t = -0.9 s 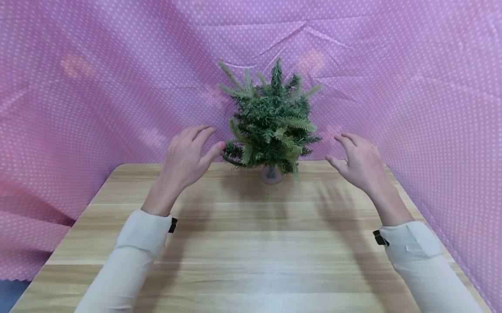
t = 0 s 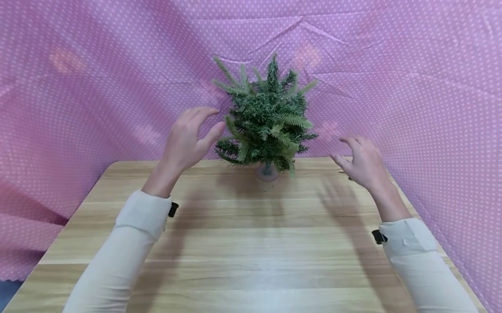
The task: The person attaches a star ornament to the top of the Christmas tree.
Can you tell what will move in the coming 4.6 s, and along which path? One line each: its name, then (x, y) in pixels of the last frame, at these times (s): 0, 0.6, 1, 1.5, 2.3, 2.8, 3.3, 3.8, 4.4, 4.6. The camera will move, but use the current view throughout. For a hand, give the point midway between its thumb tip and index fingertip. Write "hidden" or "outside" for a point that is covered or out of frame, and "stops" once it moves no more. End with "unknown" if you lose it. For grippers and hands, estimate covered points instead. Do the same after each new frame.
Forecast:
left hand: (218, 118) (229, 114) (237, 111) unknown
right hand: (333, 147) (338, 151) (339, 152) (341, 156) (346, 160) (353, 165) (359, 168) (359, 174) stops

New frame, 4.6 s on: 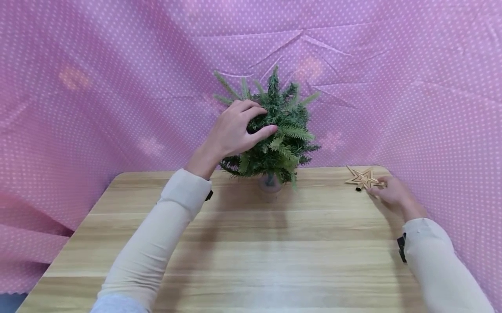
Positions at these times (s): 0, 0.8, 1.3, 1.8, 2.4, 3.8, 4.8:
gold star tree topper: (363, 180) (362, 182) (361, 181) (361, 181) (355, 169) (343, 157) (345, 146)
right hand: (369, 184) (365, 188) (365, 187) (364, 185) (359, 176) (349, 164) (352, 156)

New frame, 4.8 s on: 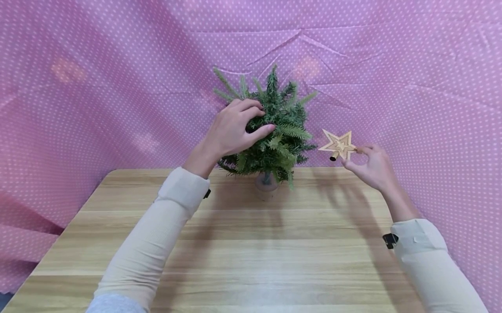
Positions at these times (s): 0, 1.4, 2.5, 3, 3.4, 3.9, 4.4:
gold star tree topper: (339, 145) (338, 137) (336, 130) (337, 128) (336, 125) (335, 119) (336, 116)
right hand: (345, 156) (344, 146) (343, 141) (343, 139) (343, 136) (341, 131) (343, 128)

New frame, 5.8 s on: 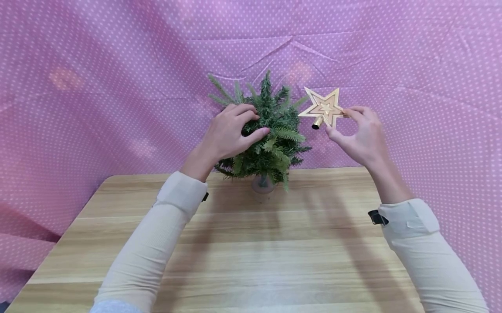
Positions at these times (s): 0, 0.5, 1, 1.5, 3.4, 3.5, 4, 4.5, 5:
gold star tree topper: (324, 108) (317, 102) (311, 95) (307, 90) (297, 75) (297, 74) (292, 70) (289, 64) (285, 59)
right hand: (330, 121) (322, 115) (318, 109) (312, 103) (302, 87) (302, 87) (297, 82) (293, 76) (290, 73)

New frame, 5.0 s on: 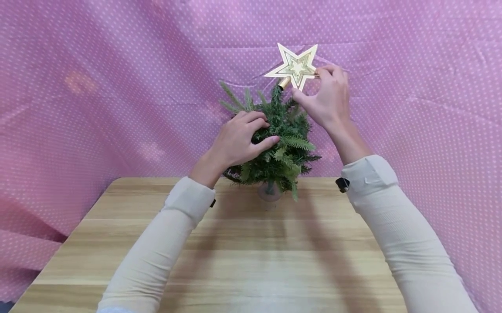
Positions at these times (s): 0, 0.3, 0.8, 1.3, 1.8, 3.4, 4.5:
gold star tree topper: (296, 67) (293, 66) (294, 64) (296, 65) (295, 64) (286, 72) (282, 70)

